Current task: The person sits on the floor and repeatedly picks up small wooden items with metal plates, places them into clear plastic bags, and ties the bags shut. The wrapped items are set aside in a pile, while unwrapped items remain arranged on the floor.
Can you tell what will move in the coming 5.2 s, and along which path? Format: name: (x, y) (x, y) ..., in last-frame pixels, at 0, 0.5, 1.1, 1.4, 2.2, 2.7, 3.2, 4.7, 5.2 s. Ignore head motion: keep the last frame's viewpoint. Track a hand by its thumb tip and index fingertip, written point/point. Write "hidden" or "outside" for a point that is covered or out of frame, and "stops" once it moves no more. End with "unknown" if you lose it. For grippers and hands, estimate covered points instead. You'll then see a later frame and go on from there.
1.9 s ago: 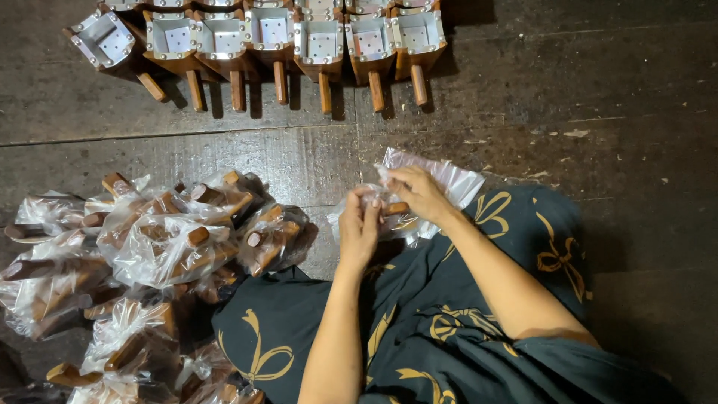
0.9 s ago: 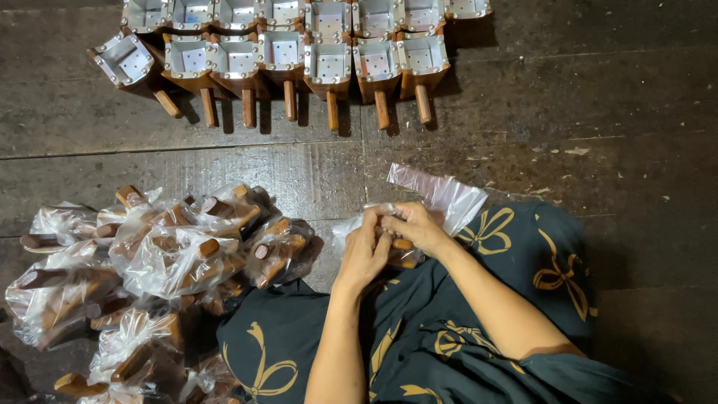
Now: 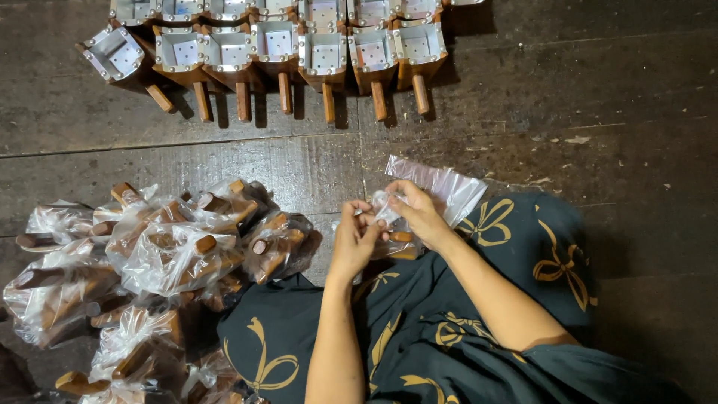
wooden item in clear plastic bag: (388, 233) (388, 234) (386, 235) (380, 234) (376, 232) (373, 230) (375, 230) (377, 242) (379, 237)
left hand: (381, 223)/(370, 209) (373, 220)/(367, 208) (374, 227)/(364, 202) (358, 218)/(351, 202) (334, 231)/(327, 206) (348, 228)/(315, 204) (349, 220)/(349, 220) (374, 221)/(365, 207) (365, 230)/(359, 202)
right hand: (386, 201)/(384, 192) (391, 230)/(383, 225) (385, 237)/(372, 218) (385, 226)/(374, 217) (418, 222)/(415, 223) (406, 202)/(404, 201) (408, 209)/(408, 211) (366, 233)/(361, 216) (376, 210)/(372, 197)

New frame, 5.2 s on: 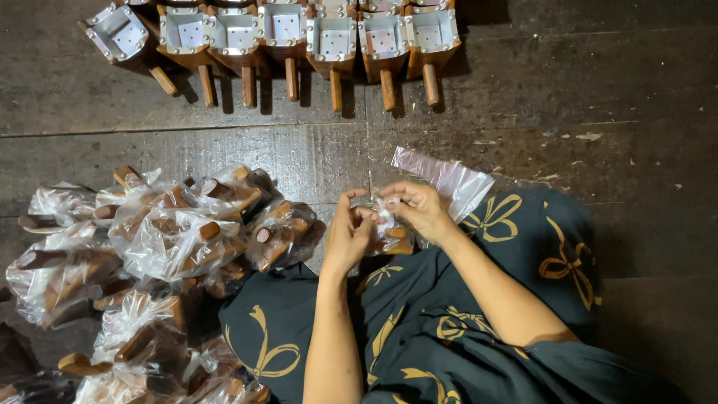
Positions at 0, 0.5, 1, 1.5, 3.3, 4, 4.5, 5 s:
empty clear plastic bag: (449, 178) (449, 178) (449, 178) (449, 178) (437, 194) (420, 268) (376, 251) (380, 266)
shiny packet of plastic bags: (434, 228) (434, 228) (434, 228) (434, 228) (416, 213) hidden hidden hidden
left hand: (372, 223)/(366, 195) (368, 218)/(366, 201) (375, 218)/(374, 205) (374, 237)/(376, 221) outside (402, 264)/(393, 258) (324, 260)/(334, 261) (406, 280)/(385, 241)
right hand: (384, 203)/(380, 190) (385, 218)/(387, 215) (386, 215)/(387, 216) (417, 222)/(409, 211) (447, 193)/(451, 187) (415, 259)/(412, 234) (423, 233)/(419, 201) (405, 267)/(384, 247)

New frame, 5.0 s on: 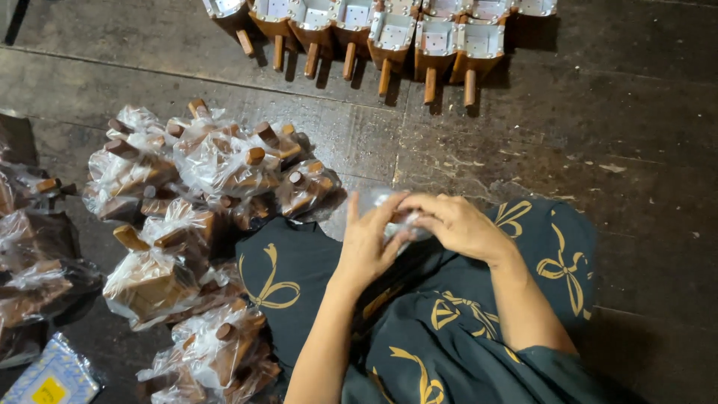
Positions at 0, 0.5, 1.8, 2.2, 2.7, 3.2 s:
empty clear plastic bag: (390, 215) (398, 221) (413, 210) (425, 222) (420, 221) (385, 202)
left hand: (410, 233)/(399, 192) (395, 225)/(381, 198) (437, 249)/(428, 199) (310, 231)/(359, 228) (375, 212)/(377, 220) (388, 223)/(378, 215)
right hand: (411, 223)/(397, 201) (417, 208)/(416, 181) (438, 214)/(422, 202) (492, 166)/(495, 159) (470, 169)/(484, 149) (392, 218)/(398, 221)

